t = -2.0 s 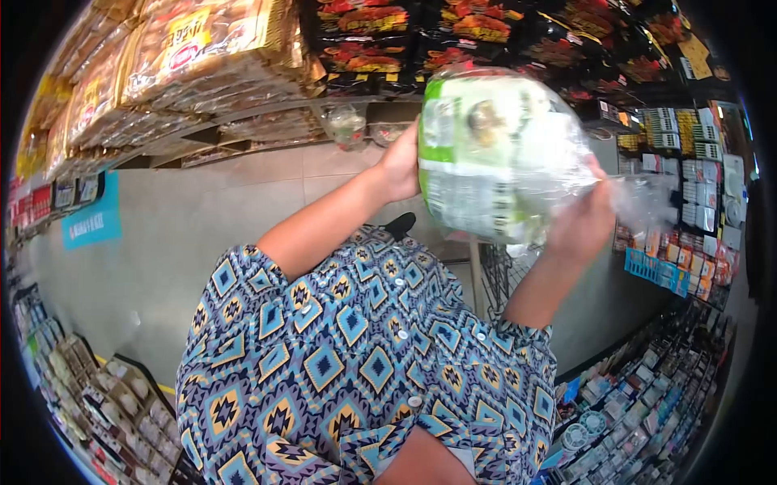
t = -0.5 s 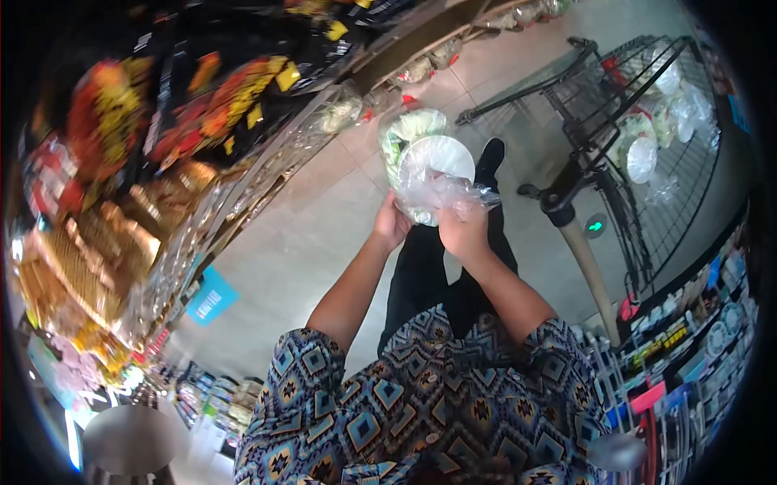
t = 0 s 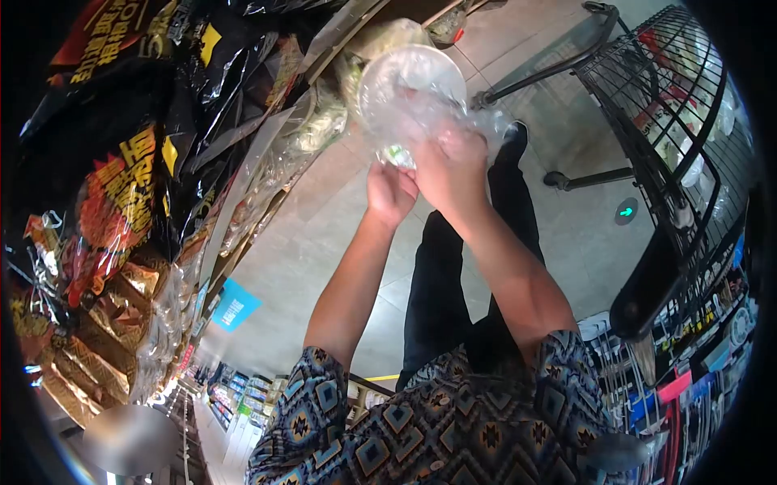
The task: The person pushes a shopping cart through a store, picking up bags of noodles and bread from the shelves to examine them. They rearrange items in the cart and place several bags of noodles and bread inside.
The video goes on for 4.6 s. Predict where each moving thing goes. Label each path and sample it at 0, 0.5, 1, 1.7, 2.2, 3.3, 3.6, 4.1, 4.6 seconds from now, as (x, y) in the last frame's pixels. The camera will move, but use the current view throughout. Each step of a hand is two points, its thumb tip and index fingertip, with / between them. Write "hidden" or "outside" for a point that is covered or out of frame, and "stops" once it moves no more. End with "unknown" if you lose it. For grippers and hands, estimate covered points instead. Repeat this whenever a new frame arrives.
green-trimmed noodle bag: (401, 97) (364, 72) (360, 74) (358, 76) (362, 59) stops
red-trimmed noodle bag: (697, 167) (697, 167) (697, 167) (697, 167) (697, 167) (692, 152) (675, 142) (678, 143) (730, 181)
left hand: (388, 150)/(413, 140) (381, 105)/(390, 94) (360, 139)/(370, 134) (334, 132)/(338, 123) (369, 249)/(374, 249) (409, 278)/(405, 266) (422, 302)/(413, 281) (422, 286)/(414, 263) (392, 194)/(392, 173)
right hand: (415, 131)/(412, 135) (361, 58)/(357, 61) (376, 43)/(396, 22) (385, 46)/(406, 47) (359, 231)/(359, 230) (698, 174)/(700, 163) (692, 174)/(690, 171) (696, 166)/(693, 169) unknown

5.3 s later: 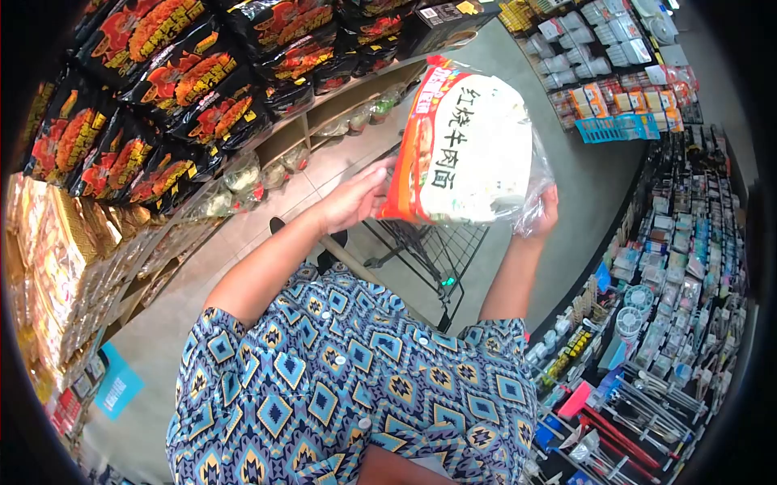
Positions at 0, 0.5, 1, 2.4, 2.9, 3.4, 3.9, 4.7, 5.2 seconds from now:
red-trimmed noodle bag: (464, 145) (379, 164) (281, 189) (285, 153) (288, 149) (292, 151) (291, 148) (311, 137) (311, 137)
left hand: (383, 168)/(400, 163) (304, 183)/(328, 181) (245, 213)/(263, 213) (276, 159)/(290, 150) (278, 156)/(287, 147) (280, 163)/(296, 157) (273, 159)/(291, 150) (247, 209)/(252, 207) (287, 263)/(287, 263)
right hand: (547, 187)/(538, 175) (461, 169)/(454, 173) (309, 155)/(311, 164) (288, 142)/(291, 144) (296, 149)/(307, 146) (372, 164)/(376, 162) (374, 164)/(379, 164) (371, 164)/(376, 165) (426, 160)/(427, 153)

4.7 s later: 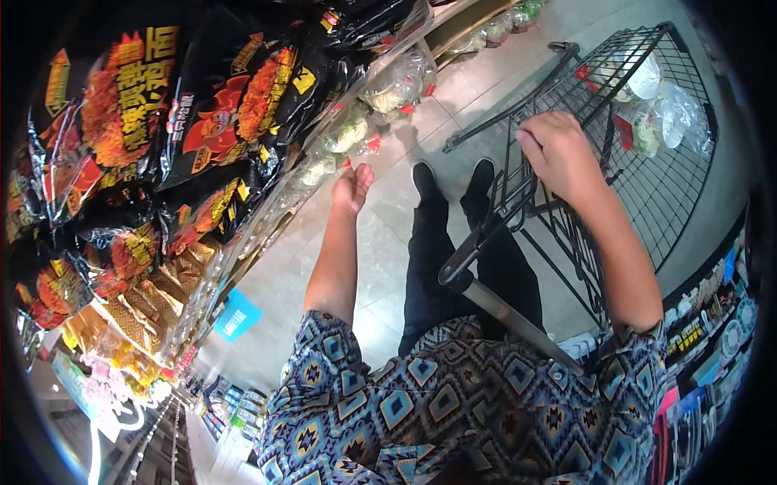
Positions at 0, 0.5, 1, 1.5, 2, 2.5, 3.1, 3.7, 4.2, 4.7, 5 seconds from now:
red-trimmed noodle bag: (625, 73) (625, 73) (625, 73) (625, 73) (629, 61) (616, 64) (627, 86) (717, 197) (724, 255) (698, 268) (658, 345)
black wire shopping cart: (595, 176) (595, 176) (595, 176) (655, 173) (633, 147) (624, 151) (634, 147) (627, 157) (607, 162) stops
left hand: (352, 170)/(359, 165) (408, 238)/(410, 234) (431, 200)/(433, 193) (595, 265)/(607, 217) (568, 247)/(570, 206) (552, 244)/(558, 207) (582, 260)/(582, 217) (560, 250)/(564, 206) (735, 311)/(743, 294) (653, 405)/(696, 364) (586, 398)/(629, 403)
right hand: (526, 136)/(533, 137) (611, 138)/(612, 124) (642, 257)/(648, 240) (659, 158)/(659, 151) (688, 96)/(691, 85) (657, 97)/(657, 99) (676, 120)/(668, 120) unknown

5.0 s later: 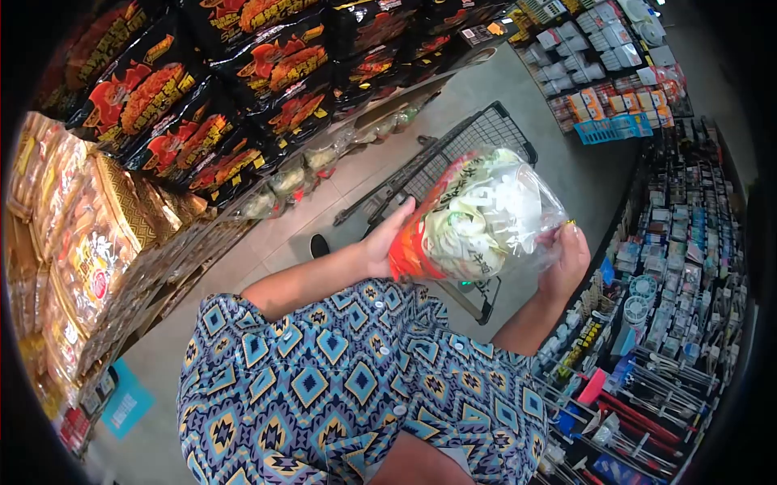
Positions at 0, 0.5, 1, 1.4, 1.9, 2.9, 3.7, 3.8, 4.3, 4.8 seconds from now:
red-trimmed noodle bag: (471, 218) (427, 133) (397, 139) (383, 134) (368, 128) (363, 129) (357, 127) stops
left hand: (414, 200)/(454, 219) (368, 141)/(386, 144) (364, 158)/(380, 169) (374, 157)/(386, 160) (364, 134)/(371, 129) (359, 130)/(370, 125) (365, 147)/(373, 156) (368, 163)/(373, 172) (336, 213)/(333, 219) (352, 205)/(351, 210)
right hand: (570, 229)/(556, 228) (494, 138)/(485, 140) (431, 126)/(431, 126) (406, 129)/(406, 130) (389, 118)/(386, 113) (463, 123)/(463, 117) (460, 194)/(462, 191) (457, 200)/(459, 199) (496, 173)/(502, 176) (486, 155)/(494, 163)

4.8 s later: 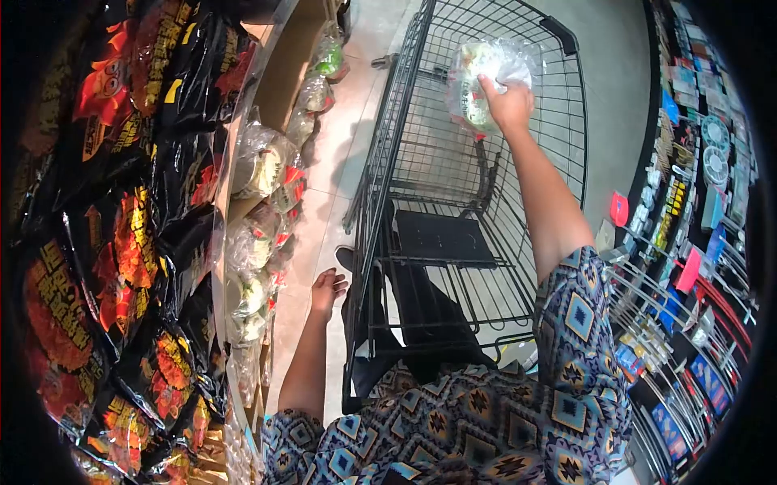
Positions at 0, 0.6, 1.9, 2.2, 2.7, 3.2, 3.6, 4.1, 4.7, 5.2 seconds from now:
red-trimmed noodle bag: (488, 85) (481, 112) (421, 322) (456, 267) (349, 197) (313, 142) (318, 105) (289, 108) (286, 117) (280, 123)
left hand: (332, 272)/(336, 269) (317, 265)/(323, 261) (302, 306)/(380, 244) (331, 326)/(365, 242) (236, 211)/(291, 168) (272, 181)/(313, 171) (312, 144)/(331, 135) (285, 136)/(291, 126) (276, 138)/(287, 124) (278, 169)/(277, 158)
right hand: (480, 82)/(501, 82) (516, 102)/(517, 103) (571, 455)/(564, 439) (605, 321)/(585, 306) (583, 275)/(548, 244) (323, 101)/(316, 88) (298, 69)/(295, 62) (281, 88)/(283, 88) (270, 103)/(272, 102) (266, 111)/(271, 112)

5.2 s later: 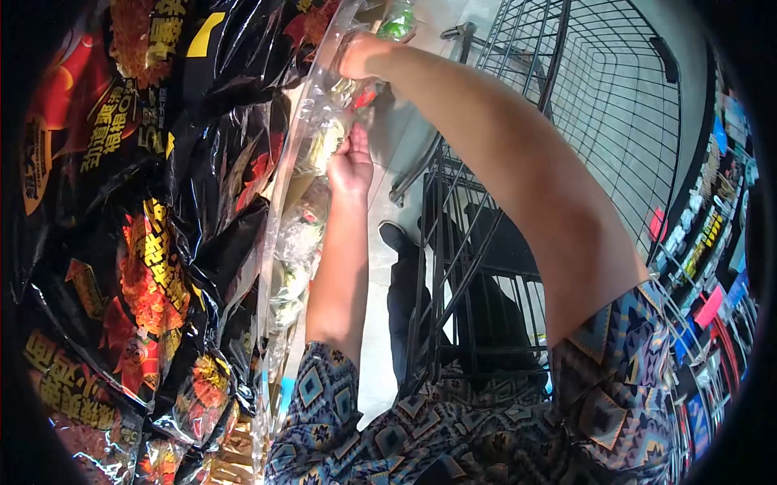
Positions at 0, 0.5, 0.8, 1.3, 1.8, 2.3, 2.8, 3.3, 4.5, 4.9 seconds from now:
red-trimmed noodle bag: (346, 82) (346, 78) (361, 76) (361, 76) (361, 76) (361, 76) (361, 76) (361, 76) hidden hidden
black wire shopping cart: (540, 200) (540, 200) (540, 200) (540, 200) (540, 200) (540, 200) (501, 194) (457, 184) (360, 252) (363, 265)
left hand: (345, 138)/(343, 125) (355, 147)/(357, 137) (387, 145)/(390, 138) (391, 159)/(397, 166) (358, 330)/(360, 326) (313, 360)/(315, 357) (306, 369)/(310, 366) (290, 388)/(293, 386) (264, 390)/(269, 391) (241, 379)/(244, 377)
right hand: (343, 66)/(346, 67) (365, 61)/(370, 58) (488, 100)/(481, 90) (655, 244)/(656, 233) (528, 426)/(532, 419) (416, 449)/(427, 440) (345, 408)/(354, 395) (320, 401)/(333, 389) (260, 396)/(264, 393) (258, 391)/(263, 389)

